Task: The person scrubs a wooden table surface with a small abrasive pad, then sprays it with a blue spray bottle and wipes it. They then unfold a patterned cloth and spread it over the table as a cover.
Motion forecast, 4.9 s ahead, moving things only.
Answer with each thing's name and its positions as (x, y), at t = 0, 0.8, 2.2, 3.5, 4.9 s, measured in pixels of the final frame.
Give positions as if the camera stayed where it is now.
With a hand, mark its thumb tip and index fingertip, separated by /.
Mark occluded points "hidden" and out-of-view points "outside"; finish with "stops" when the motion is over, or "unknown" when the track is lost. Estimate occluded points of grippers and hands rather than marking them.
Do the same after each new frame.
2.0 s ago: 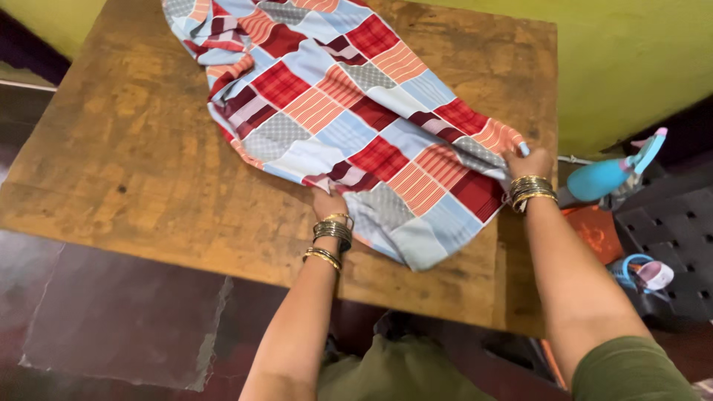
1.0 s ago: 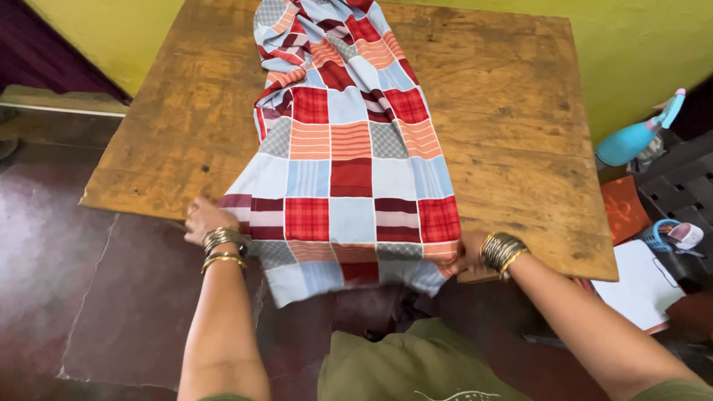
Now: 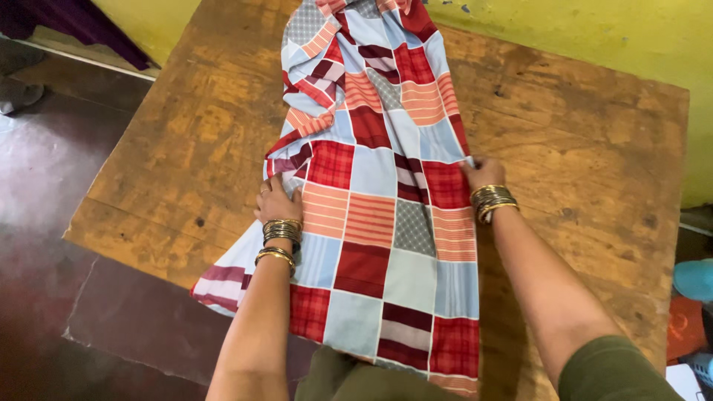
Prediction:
red, blue and orange checkered cloth: (368, 206) (432, 192) (437, 152) (428, 190) (421, 257)
left hand: (299, 190)/(278, 173) (365, 108)/(337, 97) (346, 110)/(333, 97) (405, 257)/(402, 248) outside
right hand: (466, 162)/(474, 160) (546, 179)/(568, 171) (466, 121)/(464, 111) (461, 186)/(464, 188) (523, 353)/(521, 348)

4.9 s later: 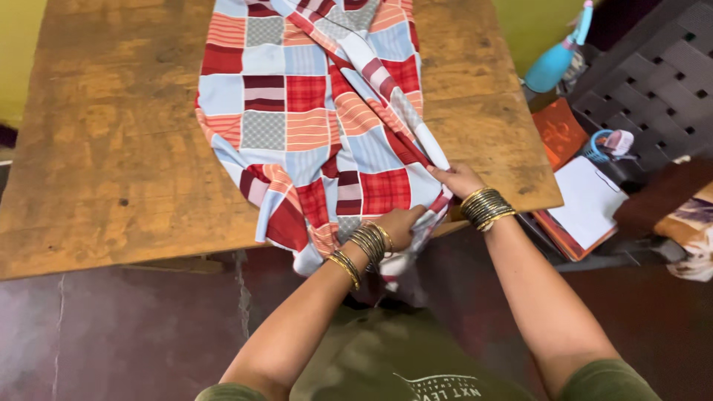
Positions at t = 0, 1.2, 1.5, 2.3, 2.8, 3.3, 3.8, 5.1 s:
red, blue and orange checkered cloth: (317, 128) (351, 82) (373, 89) (363, 73) (367, 76) (364, 63) (371, 46) (361, 29)
left hand: (417, 235)/(427, 210) (458, 99)/(457, 83) (429, 38)/(433, 39) (476, 44)/(496, 23) (352, 9)/(326, 2) outside outside outside
right hand: (432, 172)/(432, 174) (554, 133)/(561, 134) (604, 158)/(615, 159) (552, 171)/(564, 157) (468, 51)/(466, 46) (451, 11)/outside outside outside

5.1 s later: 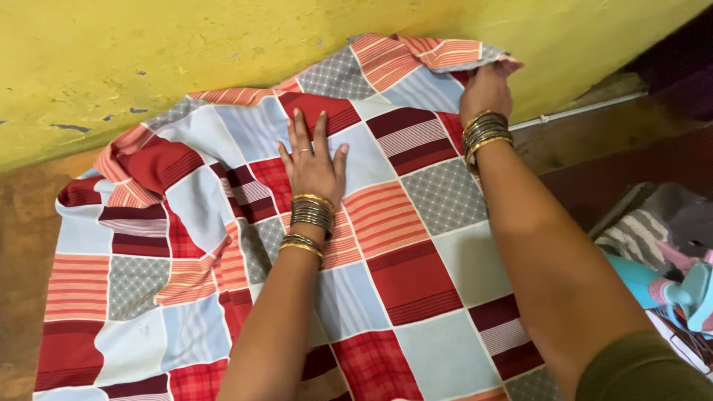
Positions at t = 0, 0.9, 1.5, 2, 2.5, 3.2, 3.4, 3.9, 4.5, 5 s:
red, blue and orange checkered cloth: (312, 234) (300, 270) (309, 336) (318, 383) outside outside outside outside outside outside
left hand: (349, 145)/(327, 110) (351, 168)/(339, 132) (355, 303)/(345, 265) outside/(336, 393) outside outside outside outside outside outside
right hand: (469, 74)/(485, 63) (404, 170)/(413, 135) (401, 288)/(407, 253) (378, 392)/(395, 356) outside outside outside outside outside outside

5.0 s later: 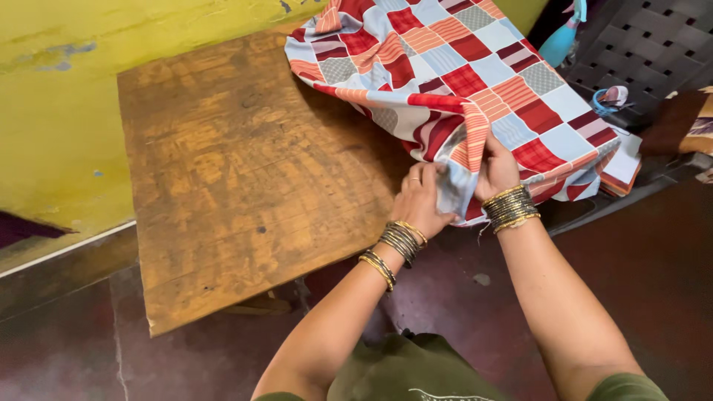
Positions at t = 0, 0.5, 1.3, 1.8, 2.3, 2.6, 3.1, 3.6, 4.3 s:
red, blue and orange checkered cloth: (457, 95) (458, 109) (458, 115) (463, 139) (456, 129) (447, 132) (428, 120) (430, 126) (438, 105)
left hand: (452, 217)/(438, 170) (403, 184)/(405, 169) (359, 176)/(342, 163) (440, 256)/(442, 262) (453, 247)/(447, 248) (431, 224)/(425, 224) (376, 206)/(374, 201) (345, 176)/(352, 176) (258, 161)/(256, 161)
right hand: (486, 128)/(467, 127) (480, 136)/(465, 130) (447, 194)/(439, 179) (465, 272)/(459, 265) (484, 259)/(467, 250) (473, 268)/(461, 261) (384, 233)/(391, 218) (371, 236)/(366, 226) (383, 193)/(377, 192)

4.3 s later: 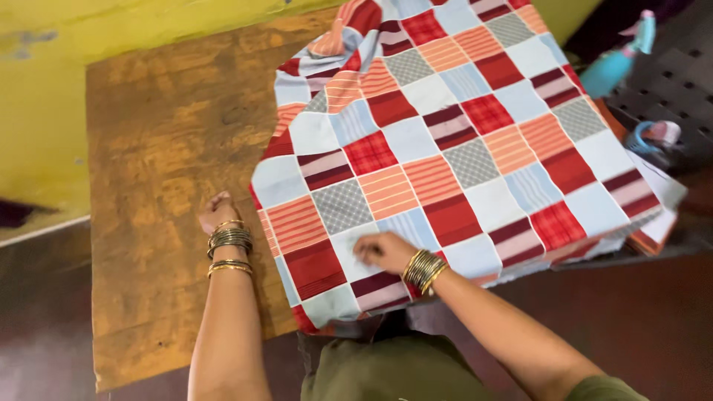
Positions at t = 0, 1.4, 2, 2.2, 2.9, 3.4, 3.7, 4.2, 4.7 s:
red, blue and orange checkered cloth: (440, 162) (426, 129) (400, 120) (408, 128) (417, 147) (417, 127) (439, 122) (433, 126) (424, 124)
left hand: (233, 193)/(231, 192) (298, 81)/(290, 79) (339, 112)/(337, 93) (314, 118)/(308, 100) (323, 155)/(304, 142) (515, 194)/(513, 165) (581, 224)/(585, 189) (578, 230)/(580, 193) (578, 231)/(580, 195)
right hand: (364, 258)/(358, 255) (363, 119)/(361, 99) (366, 112)/(364, 96) (370, 112)/(366, 97) (446, 177)/(443, 158) (568, 202)/(570, 183) (638, 222)/(648, 208) (642, 222)/(642, 223) (580, 250)/(576, 247)

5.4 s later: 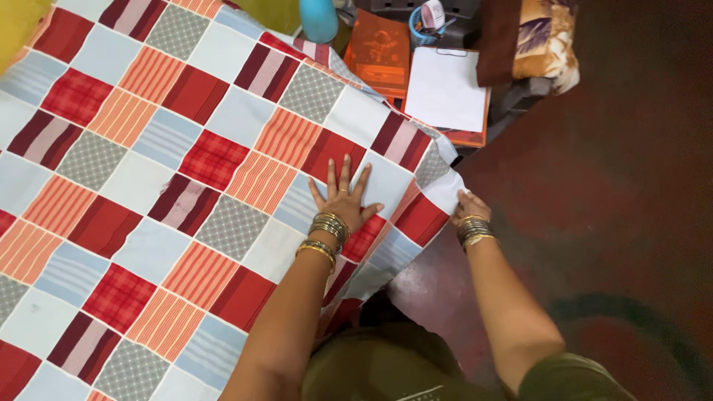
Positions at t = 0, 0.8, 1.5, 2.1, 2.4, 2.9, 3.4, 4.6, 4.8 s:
red, blue and orange checkered cloth: (200, 189) (206, 201) (197, 233) (172, 269) (101, 340) outside outside outside outside
left hand: (384, 208)/(368, 166) (462, 242)/(448, 212) (255, 270)/(255, 256) (162, 374)/(156, 351) outside/(147, 386) outside outside outside outside
right hand: (459, 192)/(462, 192) (506, 168)/(503, 179) (538, 138)/(536, 141) (403, 230)/(405, 229) outside/(211, 389) outside outside outside/(187, 399) (230, 344)/(214, 331)

